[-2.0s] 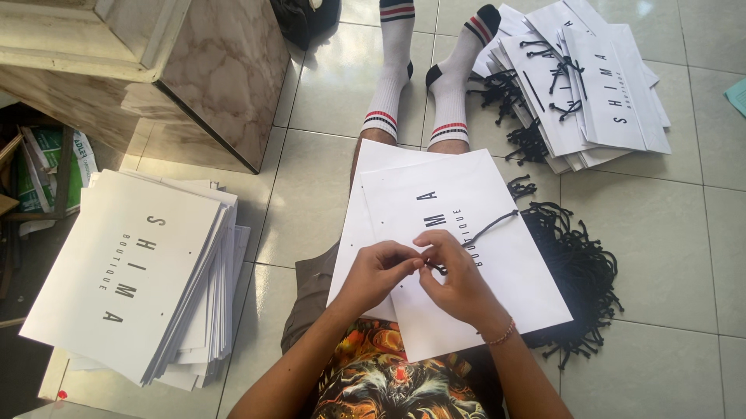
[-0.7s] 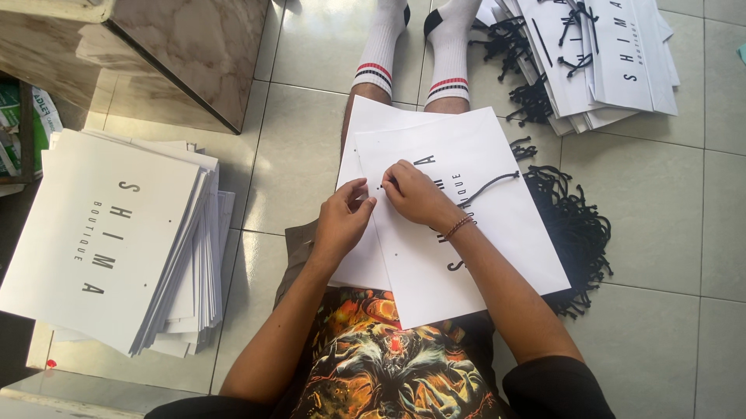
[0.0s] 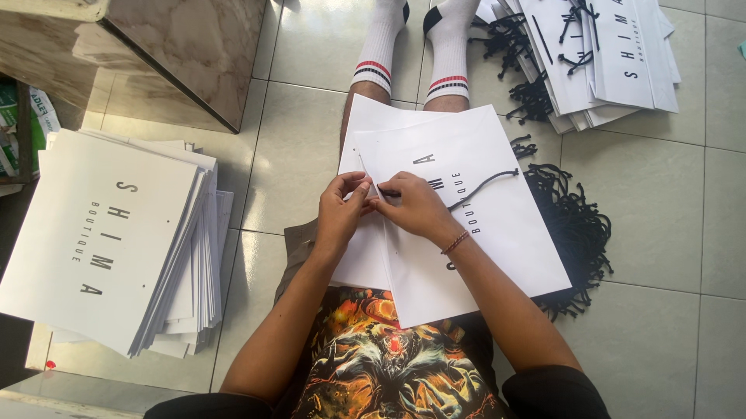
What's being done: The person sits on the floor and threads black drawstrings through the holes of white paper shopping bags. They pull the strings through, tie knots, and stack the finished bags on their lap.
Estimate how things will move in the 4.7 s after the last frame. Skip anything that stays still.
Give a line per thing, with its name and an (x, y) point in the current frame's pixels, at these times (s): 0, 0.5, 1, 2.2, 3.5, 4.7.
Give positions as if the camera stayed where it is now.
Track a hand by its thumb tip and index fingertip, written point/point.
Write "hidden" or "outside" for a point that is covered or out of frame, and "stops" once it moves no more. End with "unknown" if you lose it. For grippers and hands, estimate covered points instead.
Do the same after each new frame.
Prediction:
white SHIMA paper bag: (462, 213) (462, 214) (464, 216) (461, 219) (459, 223) (455, 197)
black drawstring: (464, 200) (465, 199) (465, 200) (401, 206) (408, 203) (413, 190)
left hand: (366, 184)/(363, 172) (376, 193)/(378, 187) (376, 196)/(375, 196) (385, 189)/(379, 179) (407, 206)/(405, 201) (379, 193)/(391, 180)
right hand: (374, 198)/(379, 188) (388, 191)/(385, 188) (390, 193)/(383, 186) (411, 203)/(398, 202) (414, 195)/(408, 198) (423, 226)/(429, 216)

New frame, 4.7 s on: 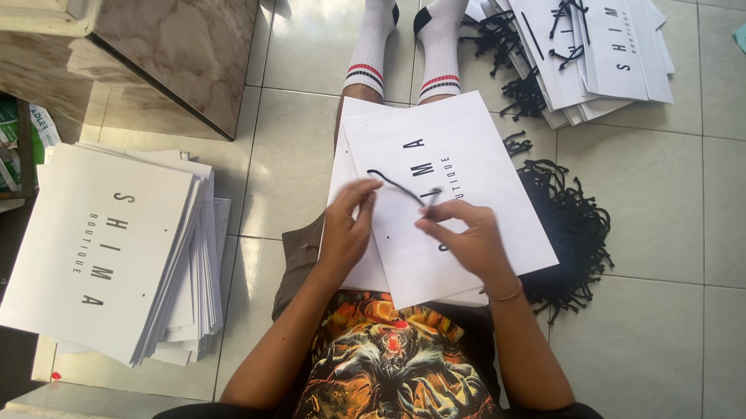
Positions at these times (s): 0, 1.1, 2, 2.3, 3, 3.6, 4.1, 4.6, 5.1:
black drawstring: (404, 190) (412, 190) (421, 194) (420, 192) (418, 192) (414, 192) (387, 198) (388, 203) (390, 204)
left hand: (372, 194)/(383, 180) (389, 239)/(383, 226) (381, 230)/(381, 220) (390, 236)/(389, 231) (392, 239)/(389, 239) (391, 240)/(387, 238) (350, 207)/(370, 214) (398, 221)/(397, 215) (404, 235)/(402, 233)
right hand: (416, 226)/(421, 215) (395, 237)/(390, 235) (390, 243)/(389, 238) (398, 240)/(396, 233) (403, 240)/(398, 232) (408, 239)/(398, 221) (394, 252)/(386, 224) (411, 240)/(396, 235) (398, 238)/(406, 232)

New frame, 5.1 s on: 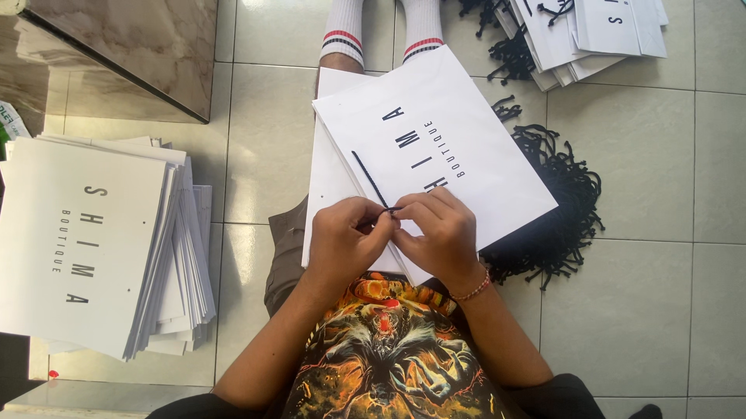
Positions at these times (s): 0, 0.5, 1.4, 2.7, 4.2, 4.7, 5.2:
white SHIMA paper bag: (435, 163) (434, 164) (425, 165) (419, 179) (428, 183) stops
black drawstring: (373, 183) (373, 183) (367, 183) (310, 140) (309, 138) (316, 140) (321, 143)
black drawstring: hidden hidden hidden (552, 143) (449, 174) stops
left hand: (389, 215)/(387, 213) (393, 226)/(395, 217) (371, 204)/(355, 191) (367, 205)/(354, 191) (355, 187)/(336, 169) (345, 183)/(338, 169) (348, 180)/(346, 172)
right hand: (383, 218)/(391, 211) (407, 212)/(399, 211) (485, 127)/(511, 117) (560, 146)/(557, 135) (361, 174)/(364, 176) (353, 165)/(357, 169) (362, 176)/(356, 175)

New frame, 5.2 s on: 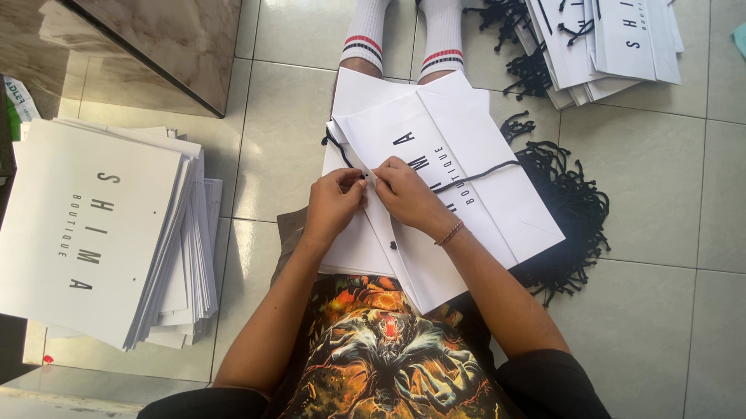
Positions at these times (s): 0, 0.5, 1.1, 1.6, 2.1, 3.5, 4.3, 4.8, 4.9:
black drawstring: (337, 144) (337, 146) (335, 150) (328, 139) (333, 140) hidden (337, 164) stops
black drawstring: (462, 182) (460, 182) (459, 182) (459, 178) (439, 174) (464, 173) (442, 199) (427, 198) (436, 207)
left hand: (361, 183)/(359, 174) (364, 176)/(363, 178) (364, 181)/(362, 185) (360, 172)/(366, 174) (367, 186)/(355, 159) (396, 179)/(399, 174) (420, 207)/(426, 199) (434, 231)/(432, 169) (434, 215)/(441, 188)
right hand: (376, 179)/(369, 178) (376, 180)/(370, 176) (376, 183)/(367, 177) (379, 178)/(372, 171) (375, 189)/(377, 168) (544, 166)/(547, 169) (454, 200)/(454, 189) (459, 206)/(453, 192) (448, 206)/(445, 195)

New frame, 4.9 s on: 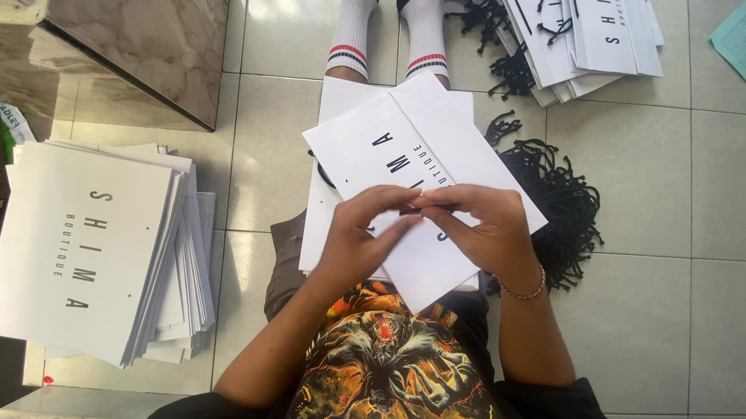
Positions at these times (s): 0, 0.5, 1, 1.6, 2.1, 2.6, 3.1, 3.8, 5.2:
black drawstring: (415, 209) (472, 168) (465, 160) (408, 189) (422, 181) (420, 178) (415, 159) stops
left hand: (415, 217)/(420, 192) (334, 200)/(335, 196) (318, 189)/(321, 185) (342, 197)/(332, 190) (368, 219)/(365, 209) (359, 216)/(345, 197) (346, 198)/(323, 180) (344, 190)/(340, 177) (355, 189)/(347, 184)
right hand: (427, 209)/(423, 198) (621, 131)/(624, 138) (616, 127)/(618, 133) (487, 179)/(505, 133) (373, 223)/(369, 203) (364, 215)/(359, 212) (355, 178)/(354, 178) (352, 176)/(352, 176) (364, 190)/(354, 181)

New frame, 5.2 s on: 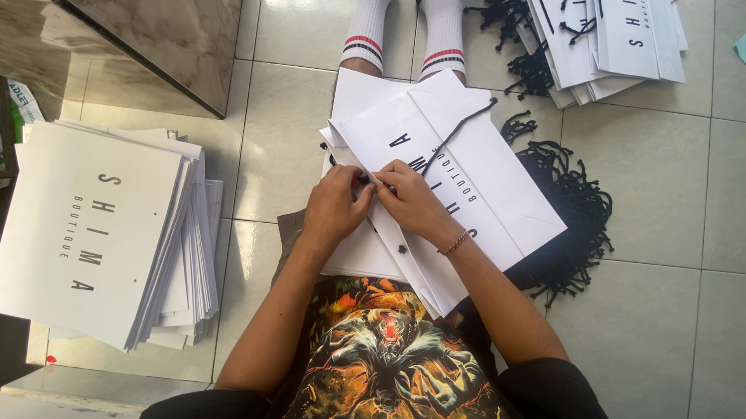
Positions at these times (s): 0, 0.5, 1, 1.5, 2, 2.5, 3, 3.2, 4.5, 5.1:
white SHIMA paper bag: (445, 191) (449, 193) (450, 194) (450, 193) (449, 194) (451, 196) (451, 194) (449, 193) (449, 176) (449, 176)
black drawstring: (331, 157) (338, 160) (331, 149) (339, 158) (338, 159) (338, 159) (342, 164) (340, 163) (349, 150) (349, 150)
black drawstring: (434, 158) (333, 169) (388, 188) (398, 174) (397, 188) (398, 185) (402, 187) (402, 186) (415, 167) (421, 173)
left hand: (369, 184)/(360, 179) (278, 169)/(293, 160) (385, 197)/(379, 175) (397, 189)/(397, 179) (389, 189)/(390, 189) (395, 194)/(398, 189) (400, 199)/(402, 191) (394, 192)/(398, 184) (418, 220)/(407, 160) (407, 210)/(394, 176)
right hand: (377, 185)/(367, 175) (379, 189)/(373, 170) (391, 197)/(386, 185) (401, 182)/(392, 170) (394, 189)/(399, 190) (406, 189)/(400, 184) (411, 190)/(405, 188) (412, 187)/(407, 185) (427, 200)/(416, 185) (413, 213)/(412, 205)

